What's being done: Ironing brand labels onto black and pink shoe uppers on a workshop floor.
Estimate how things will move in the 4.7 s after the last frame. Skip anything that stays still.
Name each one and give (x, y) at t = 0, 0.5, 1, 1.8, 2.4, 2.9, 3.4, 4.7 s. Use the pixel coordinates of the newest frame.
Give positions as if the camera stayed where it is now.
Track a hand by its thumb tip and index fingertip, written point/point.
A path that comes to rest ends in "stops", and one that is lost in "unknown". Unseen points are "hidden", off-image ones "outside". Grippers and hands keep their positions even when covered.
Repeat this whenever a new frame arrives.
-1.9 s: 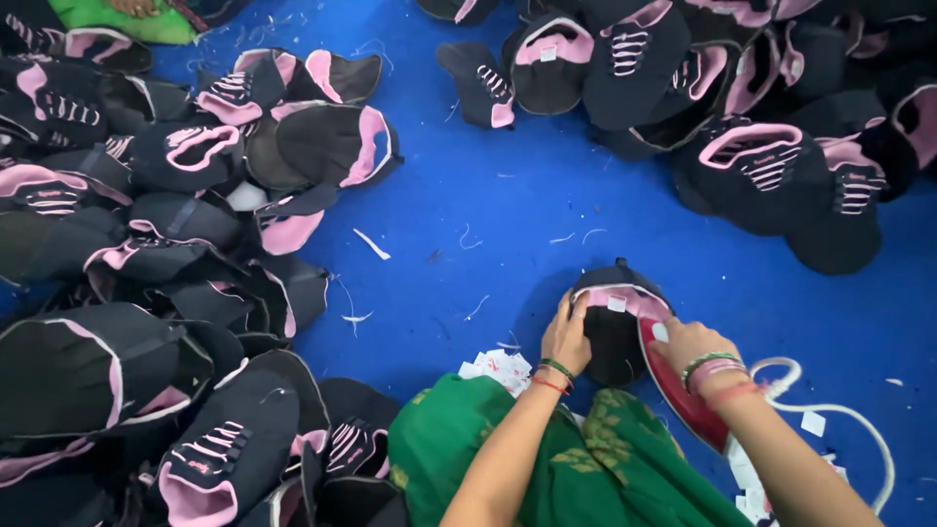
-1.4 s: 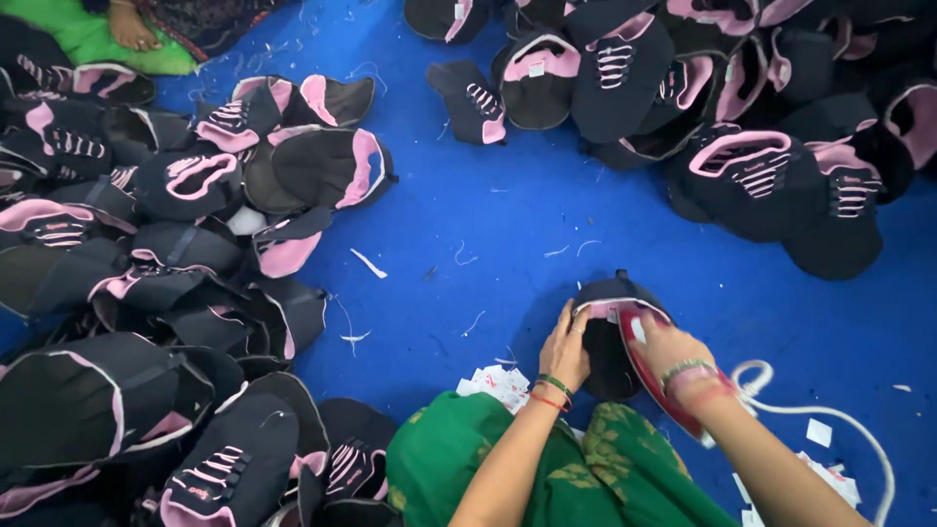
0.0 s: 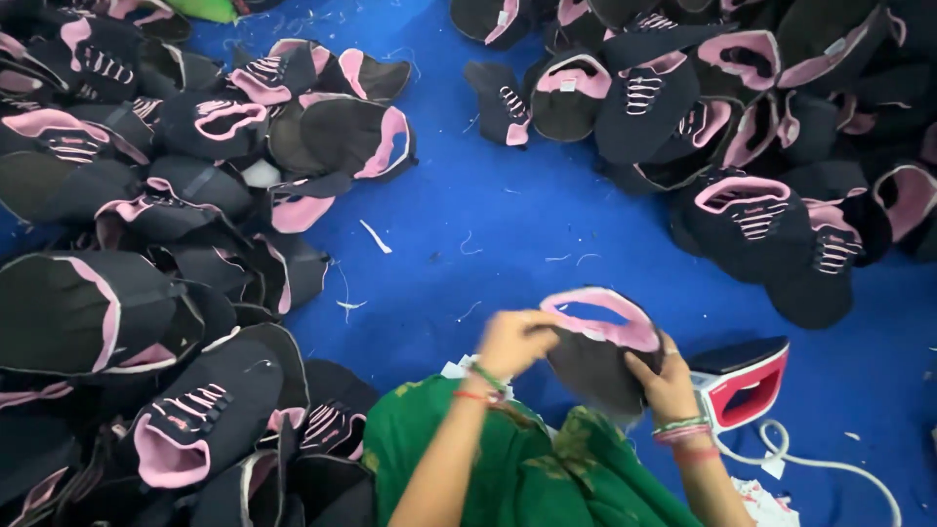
black and pink shoe upper: (600, 348) (812, 79) hidden hidden hidden hidden hidden hidden
black and pink shoe upper: (88, 312) (88, 312) (88, 312) (568, 343) (590, 376) (598, 403) (573, 400) (573, 400)
left hand: (541, 322)/(545, 303) (410, 268)/(402, 213) (203, 270)/(146, 244) (527, 324)/(538, 325) (489, 375)/(493, 367) (499, 428)/(488, 412) (492, 397)/(500, 401) (531, 394)/(535, 382)
right hand: (631, 356)/(643, 325) (824, 209)/(820, 199) (650, 381)/(645, 367) (570, 389)/(586, 367) (605, 406)/(620, 399) (620, 465)/(630, 474) (647, 502)/(651, 494) outside

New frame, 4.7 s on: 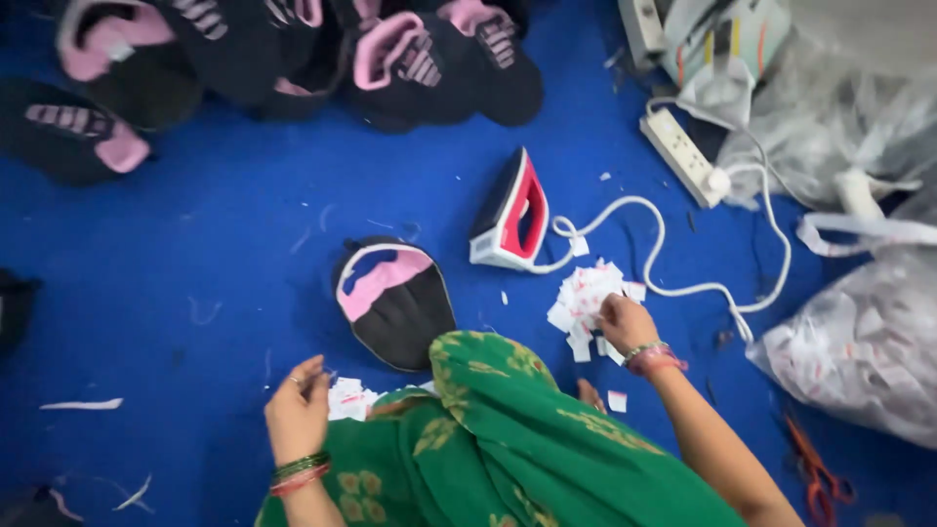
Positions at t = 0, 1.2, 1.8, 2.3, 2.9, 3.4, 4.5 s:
red and white electric iron: (511, 215) (511, 215) (511, 215) (511, 215) (511, 215) (511, 215) (494, 252)
small white brand label: hidden (393, 353) (361, 305) (364, 300) (362, 285) (358, 286) (361, 278)
left hand: (323, 377)/(317, 361) (382, 341)/(386, 337) (354, 296)/(359, 290) (359, 301)/(359, 291) (372, 329)/(360, 292) (371, 324)/(357, 292) (373, 315)/(360, 282)
right hand: (597, 321)/(604, 311) (423, 339)/(418, 341) (401, 336)/(377, 305) (403, 331)/(366, 304) (401, 315)/(371, 287) (401, 306)/(372, 281) (484, 237)/(482, 199)

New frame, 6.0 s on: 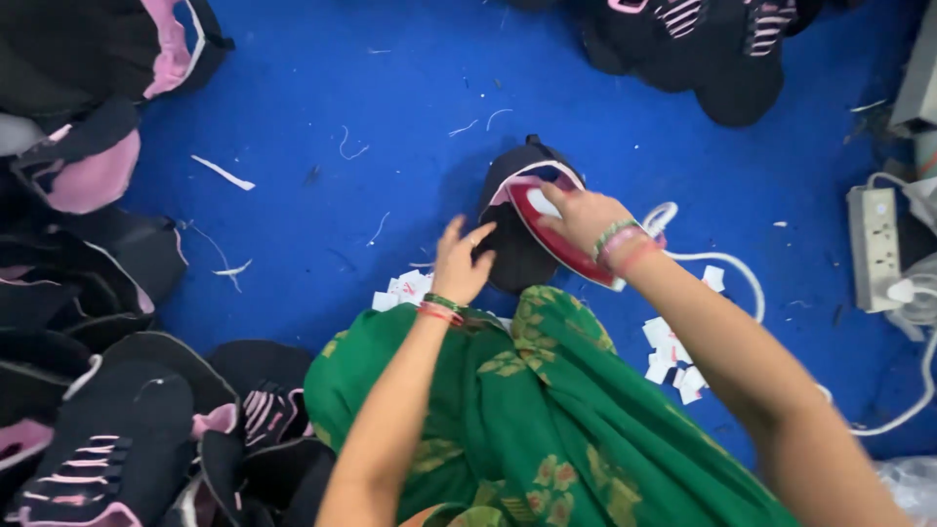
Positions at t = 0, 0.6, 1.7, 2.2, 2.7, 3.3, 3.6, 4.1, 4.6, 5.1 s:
red and white electric iron: (564, 231) (570, 240) (556, 228) (665, 274) (614, 199) (648, 177) stops
black and pink shoe upper: (524, 212) (525, 212) (529, 208) (485, 183) hidden hidden hidden hidden hidden hidden
black and pink shoe upper: (120, 436) (120, 436) (120, 436) (120, 436) (120, 436) (105, 423) (116, 420) (526, 217) (539, 215) (529, 221)
small white brand label: hidden (514, 199) hidden (471, 167) hidden hidden hidden hidden hidden hidden
left hand: (490, 255)/(491, 225) (496, 247)/(487, 200) (499, 244)/(492, 200) (447, 202)/(450, 161) outside (204, 323)/(113, 315) (151, 322)/(114, 299) (458, 272)/(473, 260) (465, 287)/(450, 275) (490, 254)/(487, 249)
right hand: (539, 220)/(546, 188) (556, 236)/(561, 199) (543, 214)/(558, 184) (636, 241)/(647, 212) (645, 139)/(636, 153) (663, 141)/(661, 141) (688, 190)/(686, 187) (550, 253)/(569, 243) (569, 258)/(591, 257) (539, 267)/(540, 213)

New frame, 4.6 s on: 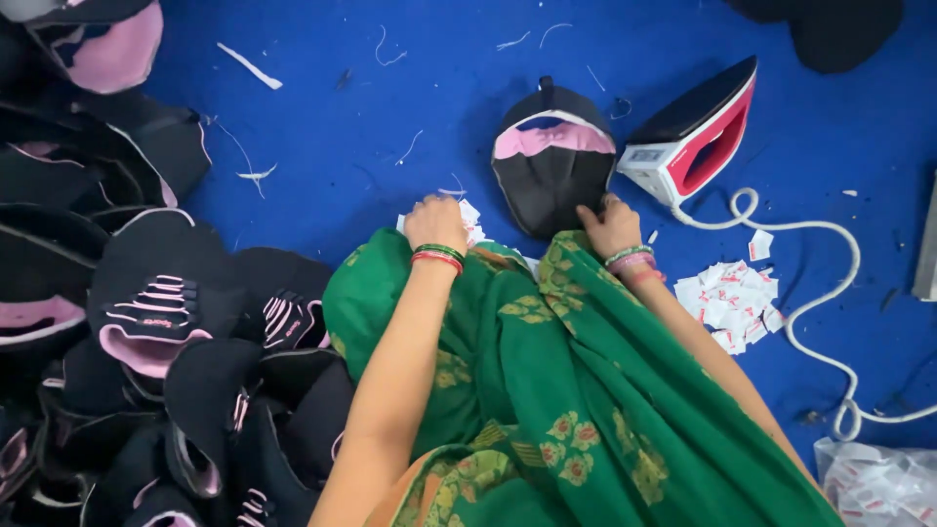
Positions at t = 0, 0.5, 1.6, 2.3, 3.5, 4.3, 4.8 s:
red and white electric iron: (691, 135) (691, 135) (691, 135) (691, 135) (697, 137) (610, 174) (606, 181)
small white brand label: hidden (498, 196) (545, 146) (546, 135) (545, 146) hidden hidden
left hand: (462, 230)/(448, 215) (491, 198)/(489, 192) (539, 149)/(537, 139) (532, 178)/(542, 146) stops
right hand: (578, 212)/(602, 214) (543, 218)/(554, 159) (554, 209)/(556, 156) (557, 193)/(554, 147) (727, 129)/(763, 102) (573, 165)/(588, 130) (578, 165)/(588, 127)

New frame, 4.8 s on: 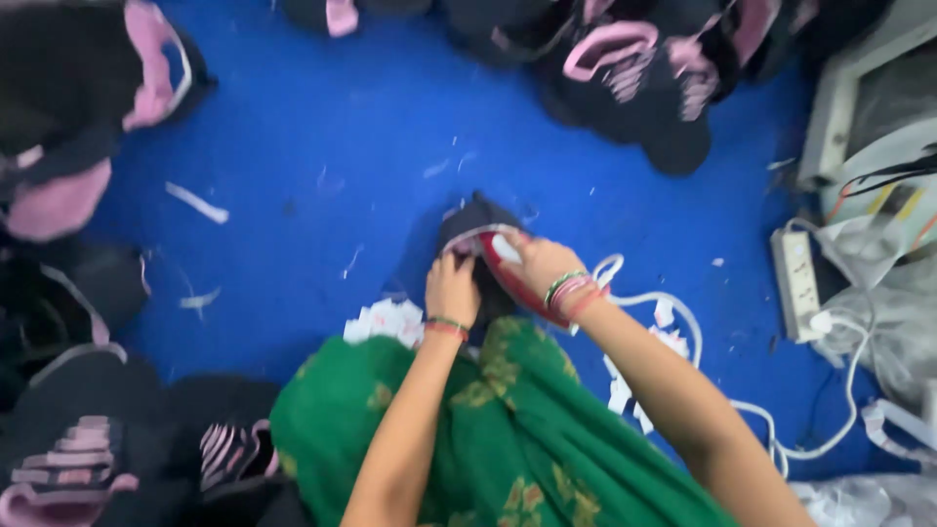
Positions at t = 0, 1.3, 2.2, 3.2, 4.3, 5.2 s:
red and white electric iron: (524, 275) (551, 275) (556, 291) (605, 270) (608, 229) (608, 229)
black and pink shoe upper: (480, 252) (491, 259) (492, 261) (525, 85) hidden hidden
black and pink shoe upper: (76, 444) (76, 444) (76, 444) (76, 444) (105, 466) (494, 270)
curved pink fabric strip: hidden hidden hidden hidden (43, 353) (328, 218)
left hand: (469, 280)/(471, 256) (462, 284)/(458, 250) (460, 281)/(457, 246) (495, 55)/(499, 27) (119, 442)/(76, 377) (428, 307)/(444, 297)
right hand: (501, 265)/(504, 236) (516, 295)/(511, 261) (519, 277)/(529, 248) (589, 234)/(597, 223) (633, 229)/(632, 227) (505, 299)/(516, 280)

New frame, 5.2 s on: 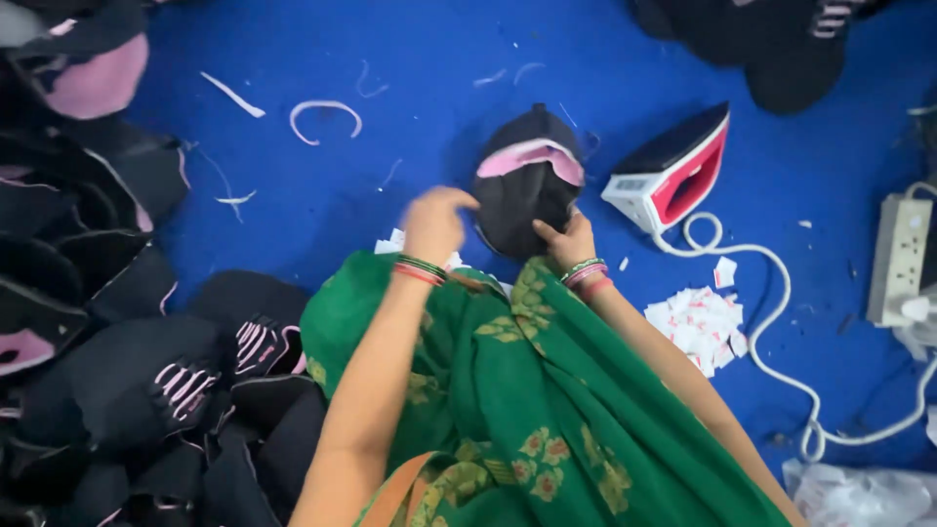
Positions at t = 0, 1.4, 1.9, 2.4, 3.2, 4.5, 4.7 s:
black and pink shoe upper: (529, 183) (551, 171) (551, 171) (551, 171) (551, 171) (536, 169) (533, 170)
left hand: (449, 211)/(468, 203) (456, 250)/(450, 234) (452, 243)/(445, 233) (447, 237)/(432, 230) (429, 214)/(431, 206) (543, 170)/(552, 150) (537, 171)/(543, 164)
right hand: (533, 219)/(550, 201) (516, 299)/(495, 289) (517, 267)/(507, 256) (528, 248)/(520, 235) (534, 241)/(530, 228) (549, 196)/(563, 153) (554, 190)/(565, 152)

